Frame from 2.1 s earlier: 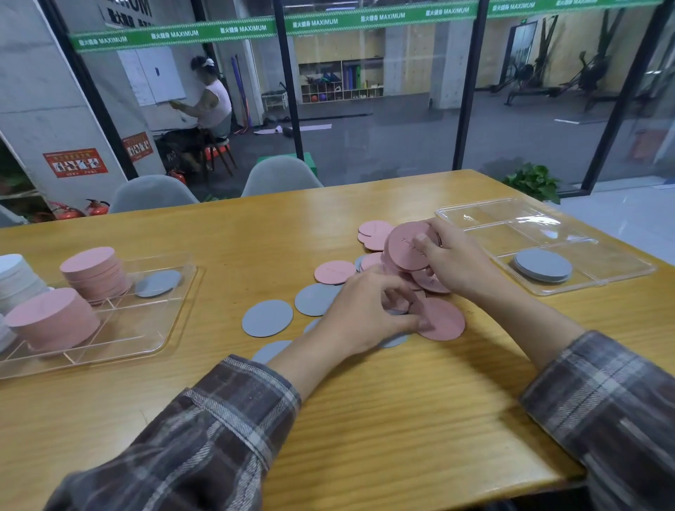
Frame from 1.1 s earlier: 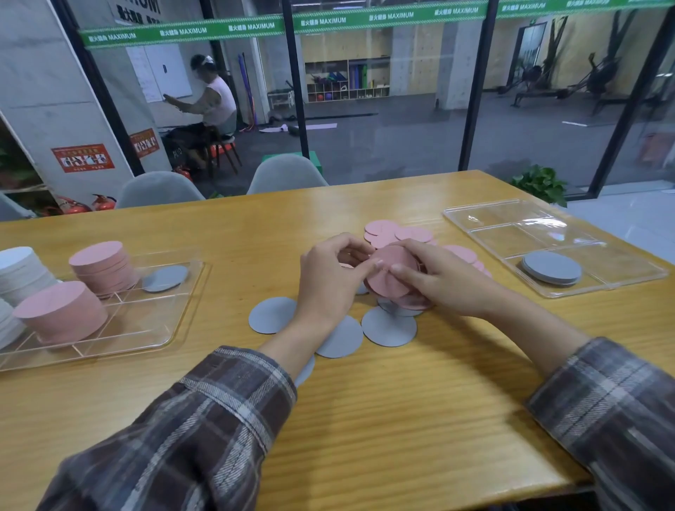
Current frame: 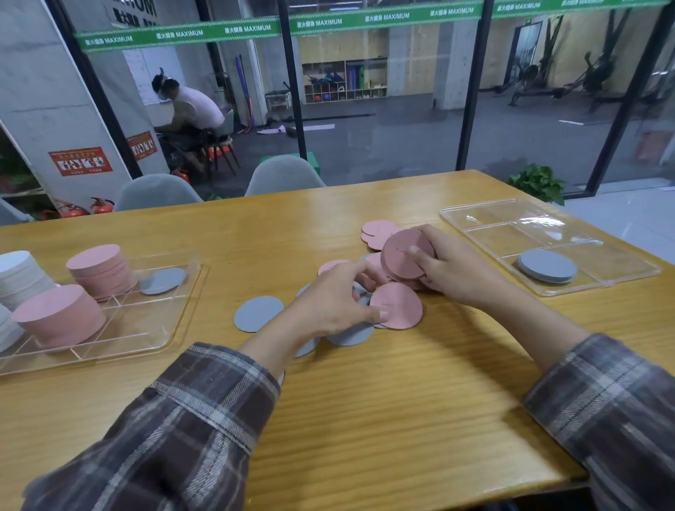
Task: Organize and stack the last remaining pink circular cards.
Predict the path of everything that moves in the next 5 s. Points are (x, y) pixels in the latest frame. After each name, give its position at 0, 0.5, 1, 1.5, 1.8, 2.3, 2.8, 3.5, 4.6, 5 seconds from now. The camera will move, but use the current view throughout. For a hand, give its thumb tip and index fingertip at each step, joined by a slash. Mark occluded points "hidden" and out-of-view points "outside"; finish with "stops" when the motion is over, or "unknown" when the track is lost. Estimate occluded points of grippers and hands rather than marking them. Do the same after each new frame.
stack of pink round cards: (407, 254) (395, 267) (399, 263) (405, 259) (397, 261) (386, 272) (421, 250) (480, 225) (395, 256) (386, 262)
pink round card: (397, 306) (387, 276) hidden hidden hidden hidden hidden hidden hidden hidden
pink round card: (334, 270) (337, 271) (340, 272) (353, 265) (383, 270) hidden hidden hidden hidden hidden
pink round card: hidden hidden hidden hidden hidden hidden hidden (448, 259) (357, 299) (361, 283)
left hand: (387, 315)/(384, 287) (376, 277)/(365, 263) (345, 276)/(329, 272) (336, 259)/(341, 250) (370, 262)/(365, 259) (373, 271)/(379, 255) (378, 267)/(381, 255) (462, 273)/(451, 254) (373, 306)/(370, 276) (355, 264)/(351, 262)
right hand: (410, 245)/(402, 240) (398, 249)/(389, 268) (400, 256)/(394, 244) (407, 249)/(401, 242) (403, 246)/(394, 259) (386, 270)/(381, 250) (423, 247)/(419, 234) (480, 219)/(479, 209) (398, 245)/(396, 245) (388, 251)/(375, 250)

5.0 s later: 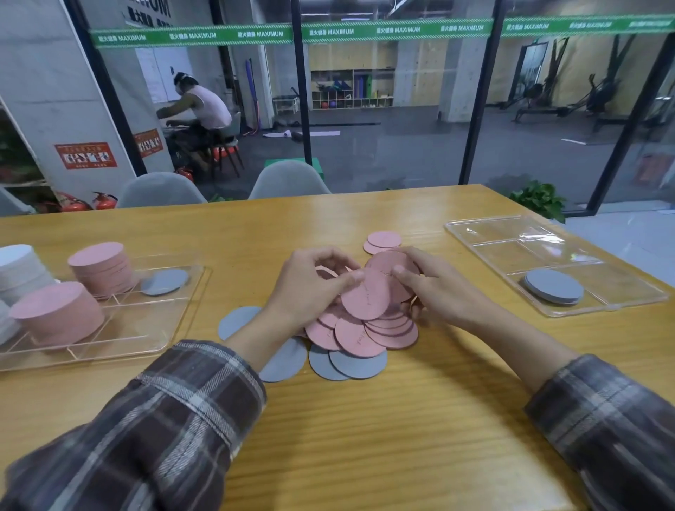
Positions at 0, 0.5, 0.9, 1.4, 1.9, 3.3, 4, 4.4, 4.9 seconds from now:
stack of pink round cards: (392, 274) (394, 275) (408, 269) (403, 273) (392, 277) (397, 279) (386, 284) (393, 279) (390, 279)
pink round card: (366, 294) (392, 276) hidden hidden hidden hidden hidden hidden hidden
pink round card: hidden (381, 303) (381, 307) (372, 297) (390, 279) hidden hidden hidden hidden
pink round card: hidden hidden hidden (385, 330) (385, 330) (383, 325) (383, 286) hidden hidden
pink round card: (393, 335) (393, 335) (393, 335) (393, 335) (393, 335) (393, 335) (393, 335) (391, 335) (378, 286)
left hand: (361, 274)/(357, 272) (375, 267)/(362, 274) (391, 311)/(386, 283) (366, 282)/(363, 276) (375, 282)/(362, 282) (386, 322)/(377, 308) (366, 284)/(353, 284) (390, 334)/(381, 317) (363, 280)/(350, 282)
right hand: (395, 263)/(382, 261) (391, 270)/(386, 261) (409, 262)/(408, 246) (406, 269)/(403, 250) (392, 271)/(386, 259) (404, 276)/(397, 253) (386, 268)/(380, 269) (396, 277)/(393, 249) (396, 259)/(378, 250)

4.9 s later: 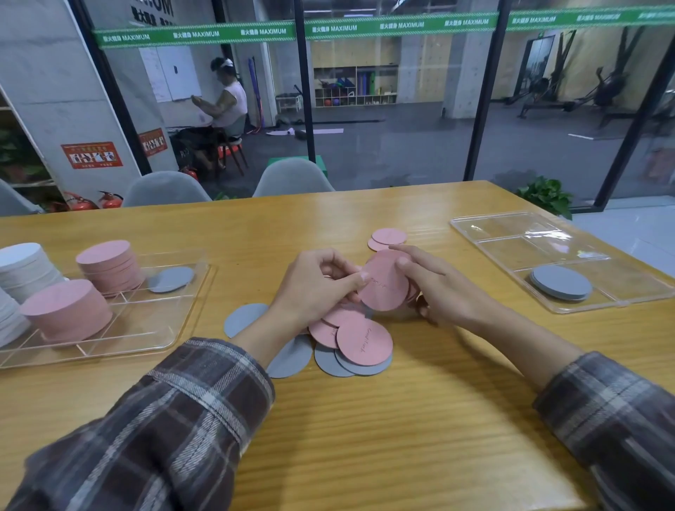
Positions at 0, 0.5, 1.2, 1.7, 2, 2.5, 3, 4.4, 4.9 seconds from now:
stack of pink round cards: (394, 276) (393, 279) (385, 279) (381, 280) (381, 282) (378, 280) (361, 288) (356, 288) (352, 291)
pink round card: (365, 341) (364, 342) (371, 288) hidden hidden hidden hidden hidden hidden
pink round card: (344, 314) (344, 314) (344, 314) (345, 311) (343, 315) (338, 312) (350, 293) hidden hidden
pink round card: (327, 332) (327, 332) (327, 332) (327, 332) (327, 332) (327, 332) (327, 332) (328, 304) (337, 302)
left hand: (367, 277)/(354, 279) (371, 332)/(367, 318) (352, 284)/(340, 284) (346, 305)/(333, 290) (345, 312)/(339, 298) (338, 322)/(331, 292) (340, 291)/(342, 267) (327, 290)/(332, 271) (327, 293)/(322, 283)
right hand: (401, 256)/(383, 246) (393, 274)/(393, 243) (388, 263)/(374, 246) (383, 278)/(381, 243) (382, 277)/(380, 241) (379, 275)/(375, 245) (363, 272)/(353, 249) (355, 283)/(346, 250) (352, 293)/(349, 246)

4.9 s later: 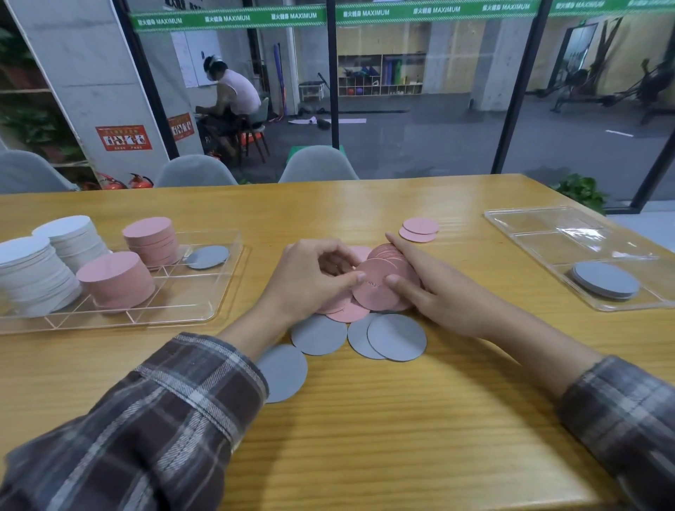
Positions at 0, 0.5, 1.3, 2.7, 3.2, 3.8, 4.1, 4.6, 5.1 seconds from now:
stack of pink round cards: (388, 276) (394, 272) (398, 271) (401, 266) (395, 270) (393, 279) (397, 270) stops
pink round card: hidden (331, 293) (365, 278) hidden hidden hidden hidden hidden hidden
pink round card: hidden hidden (355, 300) (352, 284) (375, 276) (392, 286) hidden hidden hidden
pink round card: (350, 311) (350, 311) (350, 311) (350, 311) (350, 311) (350, 311) (346, 303) (353, 302) (395, 283)
left hand: (364, 277)/(359, 267) (343, 285)/(329, 277) (352, 265)/(352, 260) (346, 267)/(354, 262) (369, 278)/(359, 252) (369, 278)/(379, 257) (345, 279)/(347, 271) (350, 287)/(346, 277) (383, 275)/(368, 274)
right hand: (389, 278)/(387, 232) (397, 275)/(394, 229) (399, 272)/(392, 230) (404, 262)/(399, 228) (406, 264)/(389, 228) (387, 289)/(390, 232) (397, 282)/(398, 226) (402, 277)/(400, 232) (392, 277)/(401, 225)

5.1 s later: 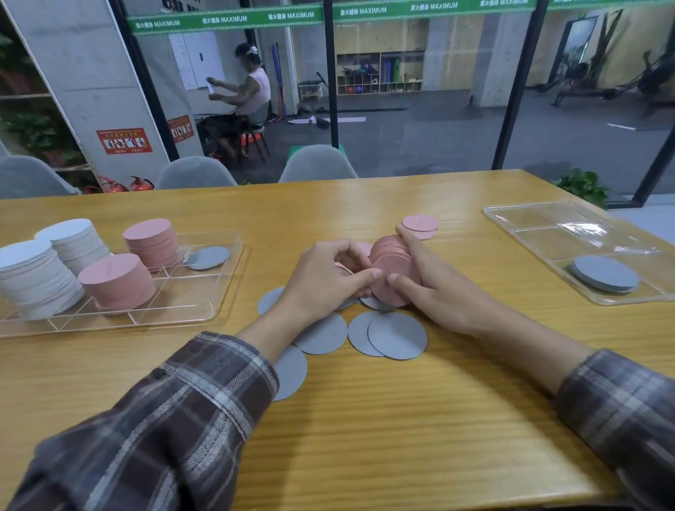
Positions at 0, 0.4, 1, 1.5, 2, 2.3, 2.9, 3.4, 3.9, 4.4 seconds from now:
stack of pink round cards: (394, 271) (413, 262) (414, 265) (413, 265) (406, 265) (401, 266) (407, 265) (406, 264) (402, 266) (421, 259)
pink round card: hidden (353, 275) (352, 269) (349, 270) (378, 271) (392, 273) hidden hidden hidden hidden
pink round card: hidden hidden hidden hidden (346, 283) (345, 281) (344, 279) (362, 282) (393, 275) hidden
left hand: (381, 272)/(367, 272) (370, 280)/(368, 249) (353, 279)/(348, 254) (352, 281)/(347, 246) (370, 267)/(367, 253) (374, 264)/(383, 243) (351, 279)/(341, 271) (357, 268)/(353, 262) (386, 262)/(376, 256) (376, 277)/(372, 263)
right hand: (390, 274)/(399, 223) (413, 267)/(413, 222) (415, 267)/(412, 226) (416, 264)/(414, 224) (399, 271)/(403, 224) (394, 281)/(404, 224) (404, 274)/(410, 224) (408, 264)/(411, 224) (397, 275)/(402, 226) (425, 263)/(427, 219)

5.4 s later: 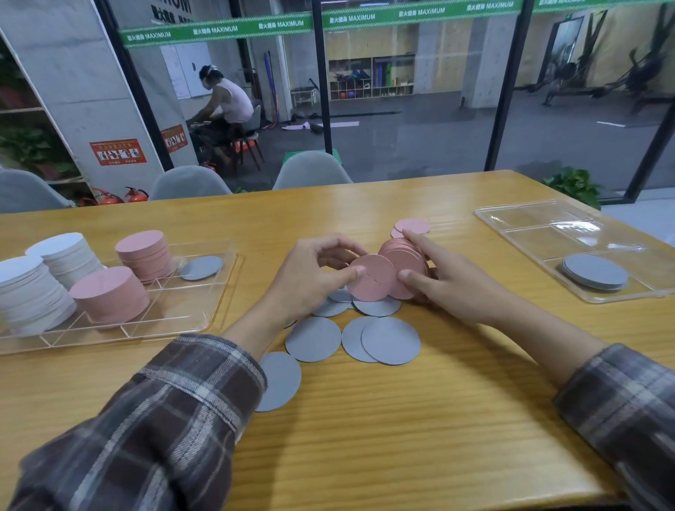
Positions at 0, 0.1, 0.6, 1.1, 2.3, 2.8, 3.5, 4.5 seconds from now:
pink round card: (371, 277) (374, 278) (392, 279) hidden hidden hidden hidden hidden
pink round card: hidden hidden hidden (358, 273) (384, 276) hidden hidden hidden
pink round card: hidden hidden hidden hidden hidden (354, 275) (355, 269) (402, 276)
left hand: (361, 271)/(364, 256) (367, 267)/(375, 251) (379, 271)/(376, 256) (366, 279)/(352, 277) (370, 280)/(367, 262) (374, 275)/(362, 259) (348, 269)/(344, 249) (391, 269)/(378, 261)
right hand: (400, 273)/(401, 228) (396, 275)/(396, 229) (391, 283)/(398, 229) (406, 274)/(410, 226) (393, 285)/(403, 228) (397, 282)/(400, 229) (404, 276)/(408, 229) (400, 298)/(400, 233)

